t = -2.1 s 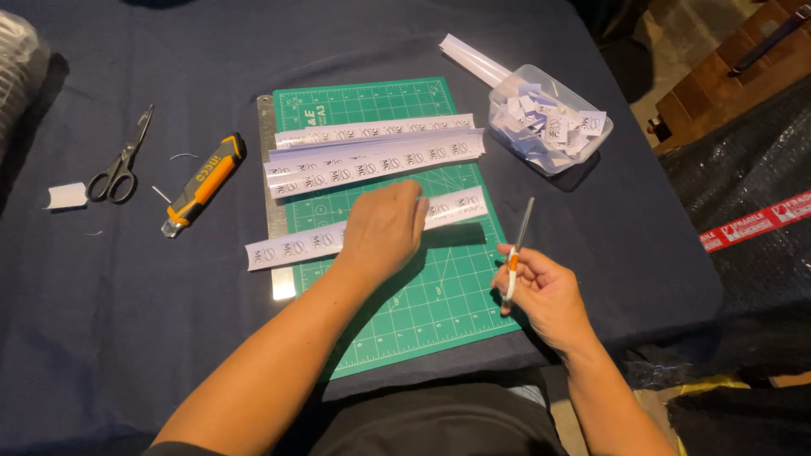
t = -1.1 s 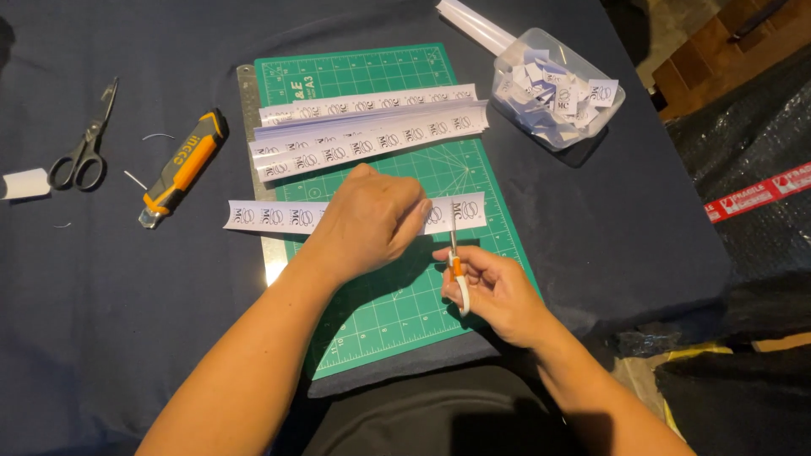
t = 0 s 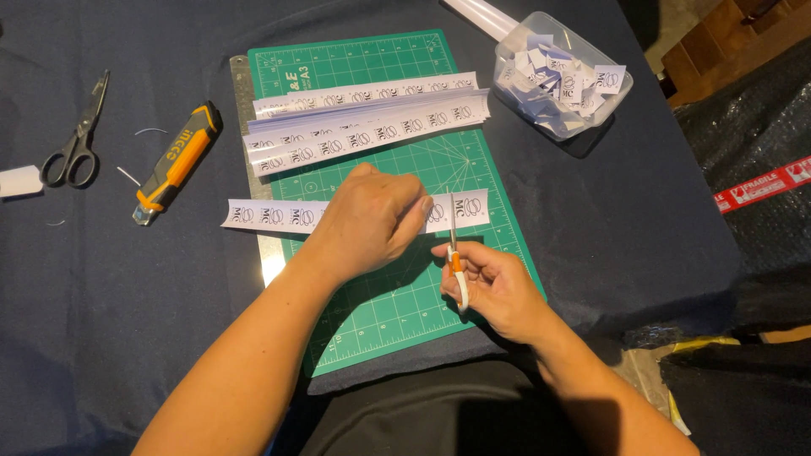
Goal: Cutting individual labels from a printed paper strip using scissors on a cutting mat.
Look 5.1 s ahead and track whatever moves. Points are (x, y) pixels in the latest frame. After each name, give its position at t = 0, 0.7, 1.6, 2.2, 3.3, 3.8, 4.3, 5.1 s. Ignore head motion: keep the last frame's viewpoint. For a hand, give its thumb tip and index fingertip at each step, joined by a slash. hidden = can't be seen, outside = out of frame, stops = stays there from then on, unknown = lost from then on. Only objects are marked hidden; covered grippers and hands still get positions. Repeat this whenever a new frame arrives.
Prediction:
orange and white scissors: (456, 262) (454, 259) (486, 216) (478, 257) (449, 260) (449, 260) (447, 260) (497, 213)
printed label strip: (356, 215) (355, 214) (352, 220) (352, 206) (364, 216) (364, 216) (362, 214) (382, 213)
left hand: (425, 196)/(414, 219) (423, 195)/(412, 220) (430, 206)/(416, 227) (416, 191)/(399, 208) (423, 194)/(418, 218) stops
right hand: (444, 282)/(433, 249) (441, 282)/(435, 252) (458, 231)/(466, 205) (461, 275)/(456, 253) (433, 279)/(430, 256) (431, 280)/(429, 258) (428, 278)/(429, 259) (468, 227)/(474, 208)

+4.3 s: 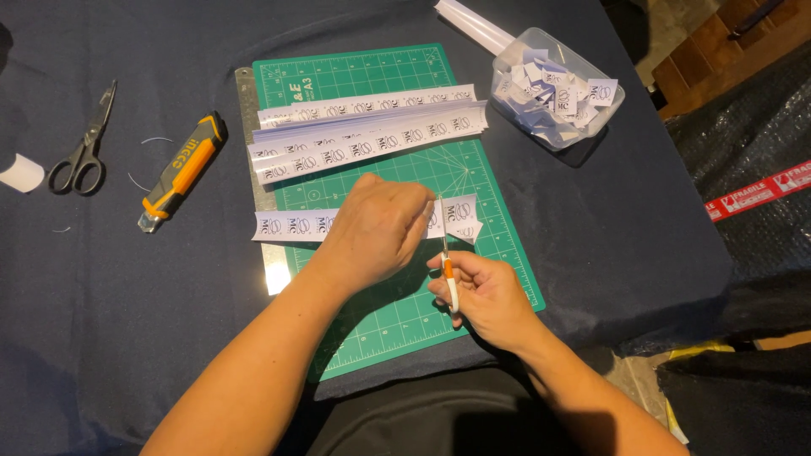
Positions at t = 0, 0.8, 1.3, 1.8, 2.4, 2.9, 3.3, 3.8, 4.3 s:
orange and white scissors: (447, 267) (496, 221) (453, 273) (452, 269) (450, 267) (450, 266) (486, 226) (474, 257) (454, 266)
printed label strip: (365, 222) (384, 221) (389, 221) (391, 222) (389, 221) (373, 222) (390, 231) (393, 216) (393, 216)
left hand: (424, 203)/(418, 230) (426, 207)/(415, 225) (428, 203)/(415, 225) (429, 206)/(419, 229) (427, 204)/(421, 228) (427, 203)/(421, 225) (446, 220)/(431, 231) (422, 195)/(412, 213) (424, 195)/(418, 207)
right hand: (429, 285)/(429, 266) (468, 235)/(474, 217) (436, 293)/(434, 266) (434, 286)/(432, 266) (431, 285)/(431, 266) (432, 286)/(433, 268) (456, 235)/(466, 212) (454, 272)/(449, 251) (437, 285)/(433, 266)

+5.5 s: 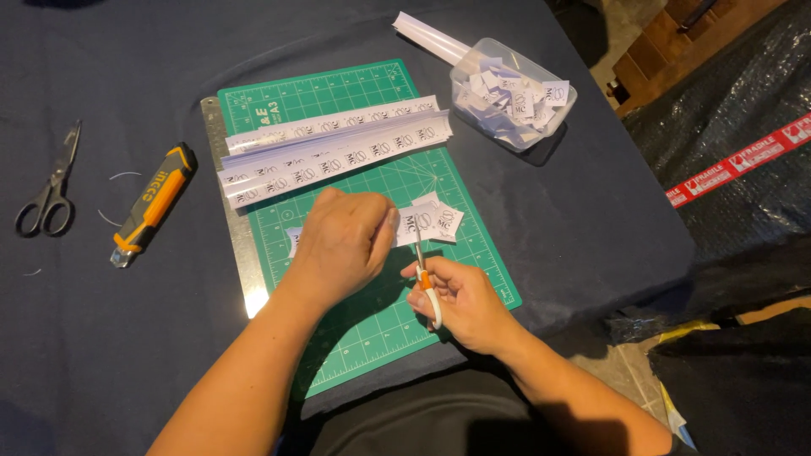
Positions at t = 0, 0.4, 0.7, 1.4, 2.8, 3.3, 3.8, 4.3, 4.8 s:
orange and white scissors: (424, 277) (419, 278) (419, 277) (417, 277) (452, 258) (430, 270) (418, 276) stops
printed label strip: (362, 233) (370, 237) (369, 237) (369, 237) (393, 230) (380, 215) (392, 230) stops
left hand: (394, 211)/(384, 232) (401, 220)/(386, 239) (399, 219)/(387, 241) (393, 216)/(388, 239) (385, 212)/(376, 234) (375, 202)/(375, 220) (387, 217)/(384, 231) stops
right hand: (410, 296)/(406, 275) (403, 297)/(400, 276) (404, 298)/(400, 279) (401, 298)/(402, 281) (433, 269)/(428, 264) (412, 289)/(408, 270) (403, 295)/(400, 273) stops

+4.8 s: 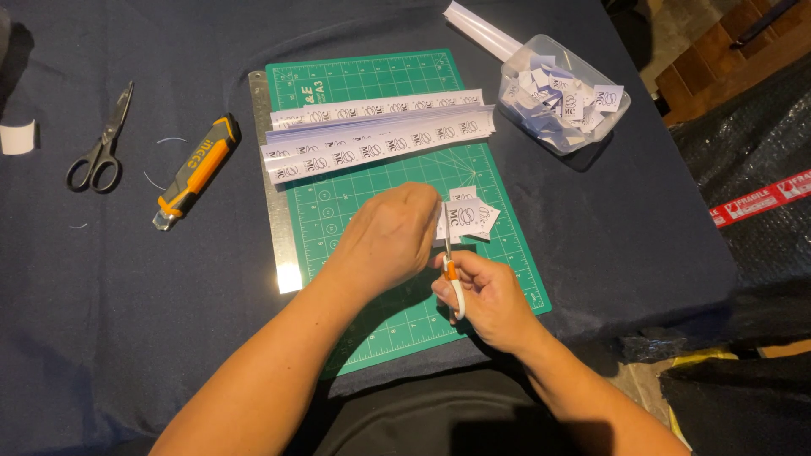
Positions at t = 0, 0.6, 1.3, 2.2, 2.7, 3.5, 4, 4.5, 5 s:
orange and white scissors: (451, 269) (451, 269) (449, 269) (513, 211) (462, 272) (457, 268) (455, 267) (455, 268) (471, 257)
right hand: (435, 288)/(430, 267) (433, 288)/(429, 269) (432, 285)/(431, 270) (484, 221)/(490, 204) (445, 288)/(441, 264) (440, 285)/(437, 267) (437, 287)/(437, 268) (436, 286)/(436, 267) (448, 267)/(451, 252)

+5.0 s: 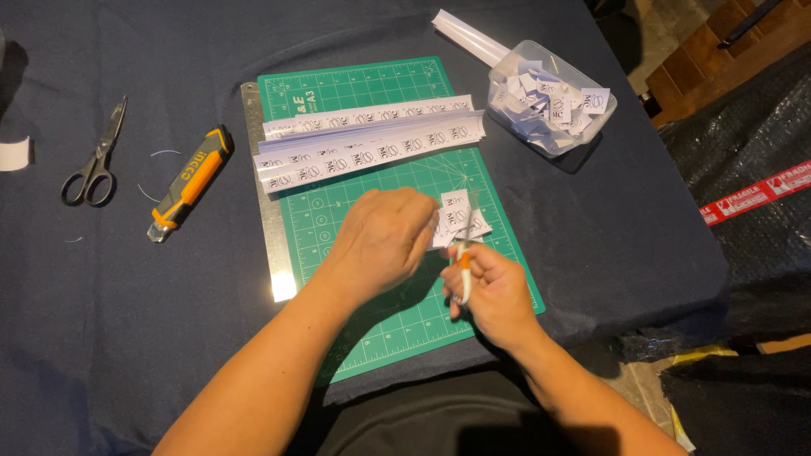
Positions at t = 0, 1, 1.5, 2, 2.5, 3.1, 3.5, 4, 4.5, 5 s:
orange and white scissors: (464, 260) (456, 266) (447, 258) (445, 257) (444, 256) (464, 249) (552, 231) (540, 237) stops
printed label strip: (432, 225) (436, 198) (442, 207) (441, 207) (439, 207) (422, 203) hidden hidden hidden hidden
small pile of cut labels: (461, 220) (461, 220) (461, 220) (461, 220) (461, 220) (461, 220) (491, 224) (485, 221) (643, 70) hidden
left hand: (429, 213)/(426, 228) (420, 192)/(420, 212) (427, 200)/(437, 213) (424, 200)/(434, 210) (424, 200)/(435, 210) (420, 202)/(426, 216) (485, 244)/(468, 179) (447, 231)/(443, 225) (590, 80)/(583, 80) (575, 116)/(553, 97)
right hand: (441, 271)/(443, 256) (441, 284)/(432, 262) (428, 276)/(425, 250) (428, 274)/(426, 251) (426, 272)/(428, 253) (443, 262)/(442, 251) (527, 237)/(529, 225) (521, 246)/(521, 233) (533, 251)/(526, 235) (532, 250)/(524, 235)

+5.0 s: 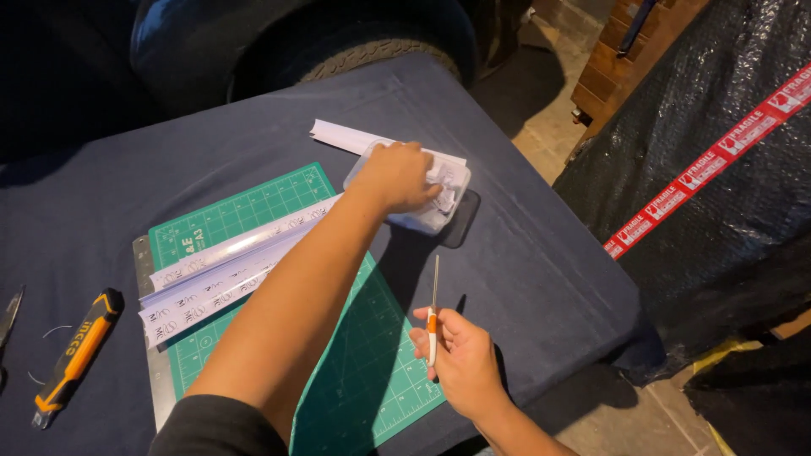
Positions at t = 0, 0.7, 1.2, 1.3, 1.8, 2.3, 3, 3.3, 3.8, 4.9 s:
orange and white scissors: (432, 322) (440, 312) (431, 312) (432, 311) (430, 310) (437, 306) (431, 308) (422, 315) (389, 366) (351, 376)
printed label strip: hidden (259, 260) (253, 262) (254, 262) (255, 262) (257, 316) (281, 346) (265, 338) (234, 361) (224, 371)
left hand: (441, 187)/(422, 173) (310, 243)/(286, 236) (273, 273)/(276, 275) (275, 271)/(276, 273) (272, 270)/(274, 272) (281, 311)/(280, 311) (329, 324)/(318, 330) (306, 311)/(306, 310) (289, 319)/(283, 336) (291, 336)/(294, 351)
right hand: (423, 335)/(414, 320) (421, 328)/(419, 313) (413, 325)/(413, 311) (414, 325)/(412, 311) (412, 326)/(412, 311) (418, 319)/(420, 304) (413, 323)/(418, 296) (404, 332)/(407, 302) (375, 388)/(374, 360) (334, 399)/(333, 369)

